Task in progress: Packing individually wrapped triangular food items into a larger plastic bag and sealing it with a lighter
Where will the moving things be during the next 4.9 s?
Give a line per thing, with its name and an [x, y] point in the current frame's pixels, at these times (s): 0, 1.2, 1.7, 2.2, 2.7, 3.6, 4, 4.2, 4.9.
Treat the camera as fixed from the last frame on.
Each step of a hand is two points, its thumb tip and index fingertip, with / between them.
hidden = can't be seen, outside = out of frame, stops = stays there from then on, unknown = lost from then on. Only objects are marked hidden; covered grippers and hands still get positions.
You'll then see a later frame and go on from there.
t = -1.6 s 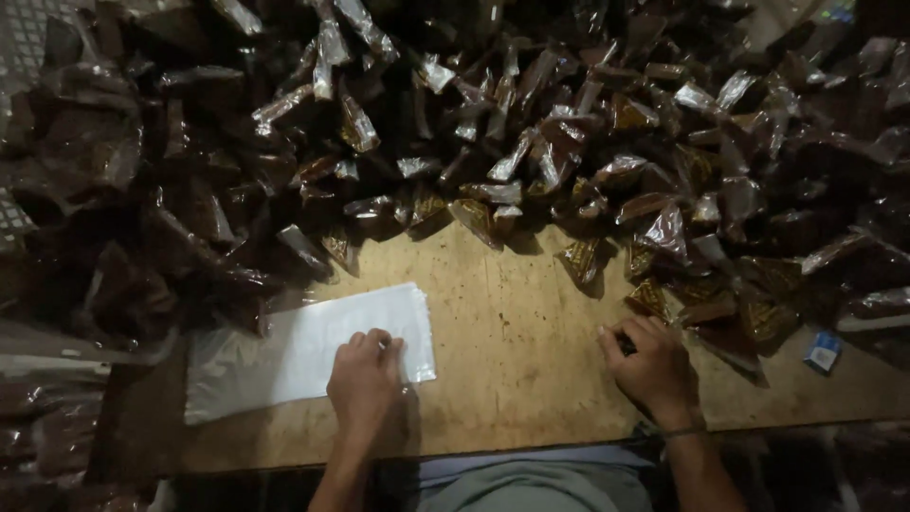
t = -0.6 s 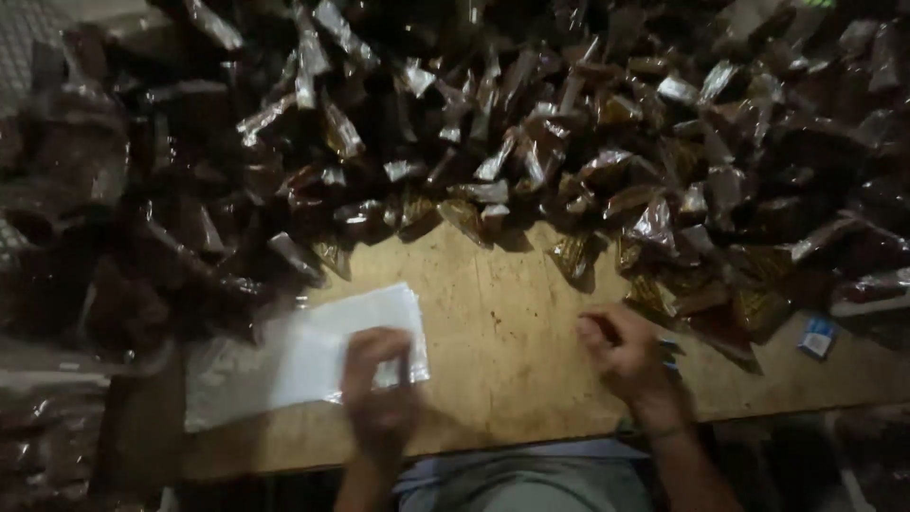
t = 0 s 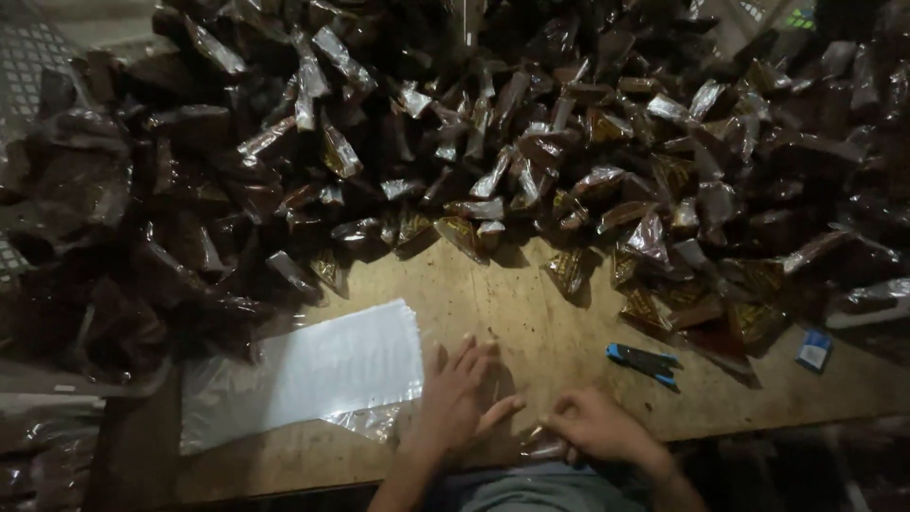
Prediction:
clear plastic bag: [462, 398] [439, 353] [437, 364] [441, 363] [453, 369] [443, 369] [442, 362] [446, 361] [452, 348]
wrapped brown triangular snack: [648, 239] [638, 234] [555, 336] [527, 359] [527, 374] [517, 349] [529, 338] [521, 346] [501, 347]
wrapped brown triangular snack: [567, 270] [567, 270] [567, 270] [545, 275] [539, 340] [524, 332] [539, 323] [531, 331] [513, 336]
left hand: [524, 402]/[495, 359] [486, 400]/[471, 391] [513, 438]/[516, 419] [497, 415]/[511, 371] [511, 410]/[515, 375] [485, 406]/[489, 377] [485, 411]/[496, 373] [484, 404]/[494, 369] [514, 393]/[519, 345]
right hand: [547, 423]/[555, 433] [621, 243]/[628, 220] [551, 354]/[544, 289] [547, 311]/[533, 283] [535, 358]/[553, 349] [505, 360]/[515, 319] [518, 353]/[524, 322] [518, 366]/[520, 321] [524, 396]/[513, 352]

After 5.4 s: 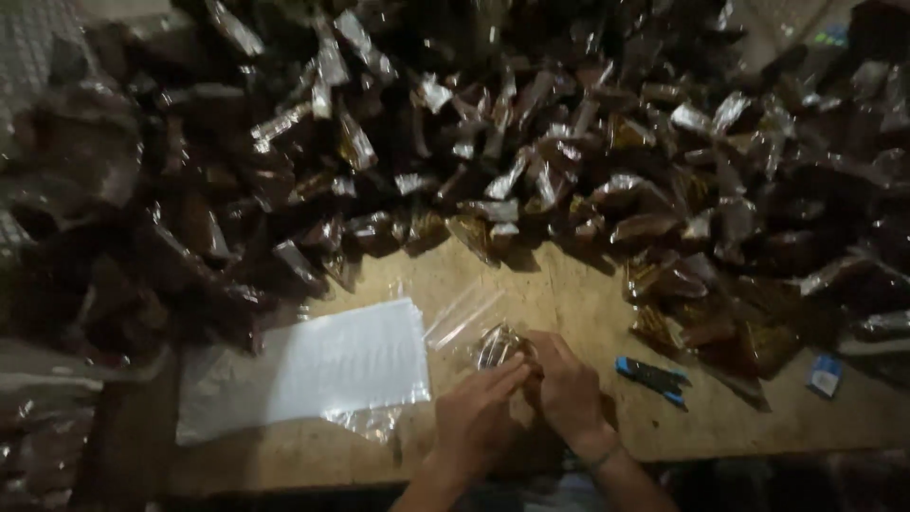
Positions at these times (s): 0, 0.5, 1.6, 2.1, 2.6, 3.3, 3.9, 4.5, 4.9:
clear plastic bag: [481, 341] [477, 339] [471, 338] [471, 338] [471, 338] [464, 344] [461, 351] [467, 333] [479, 346]
wrapped brown triangular snack: [496, 350] [478, 346] hidden hidden [471, 351] [473, 351] [464, 354] [470, 346] [473, 342]
wrapped brown triangular snack: [512, 343] [491, 335] hidden hidden [483, 331] [480, 331] [478, 337] [483, 330] [486, 327]
wrapped brown triangular snack: [472, 236] [472, 236] [454, 310] [460, 344] [521, 406] [556, 398] [492, 386] [499, 340] [486, 369]
wrapped brown triangular snack: [503, 238] [503, 238] [456, 227] [513, 267] [537, 423] [582, 406] [504, 397] [504, 372] [503, 358]
left hand: [519, 399]/[525, 367] [521, 407]/[508, 368] [467, 320]/[447, 282] [444, 329]/[481, 303] [511, 353]/[531, 424] [482, 384]/[458, 343] [489, 423]/[465, 370] [506, 362]/[514, 330] [530, 405]/[533, 383]
right hand: [522, 372]/[526, 335] [504, 324]/[507, 267] [464, 213]/[460, 237] [514, 286]/[516, 265] [557, 445]/[574, 424] [573, 448]/[584, 401] [499, 405]/[498, 378] [523, 386]/[517, 361] [525, 365]/[518, 327]

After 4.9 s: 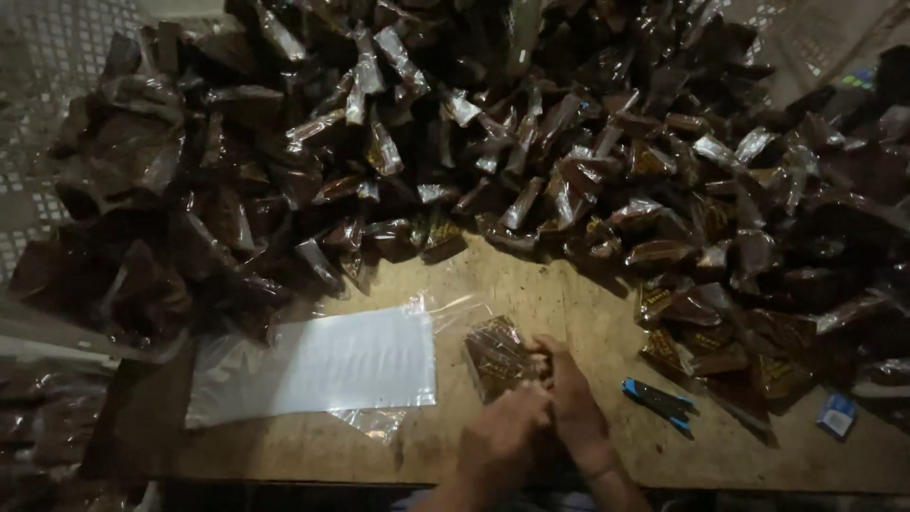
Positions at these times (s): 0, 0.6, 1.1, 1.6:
clear plastic bag: [493, 353] [485, 325] stops
wrapped brown triangular snack: [486, 348] [470, 311] [472, 300] [471, 303]
wrapped brown triangular snack: [500, 334] [483, 299] [486, 289] [484, 291]
wrapped brown triangular snack: [498, 375] [484, 342] [481, 335] [479, 332]
wrapped brown triangular snack: [516, 367] [499, 336] [499, 330] [496, 326]
wrapped brown triangular snack: [597, 266] [575, 270] [559, 274] [544, 286]
left hand: [539, 416]/[544, 394] [524, 382]/[522, 364] [531, 388]/[527, 359] [517, 373]/[511, 337]
right hand: [535, 377]/[531, 338] [586, 319]/[584, 262] [588, 294]/[585, 263] [550, 301]/[534, 279]

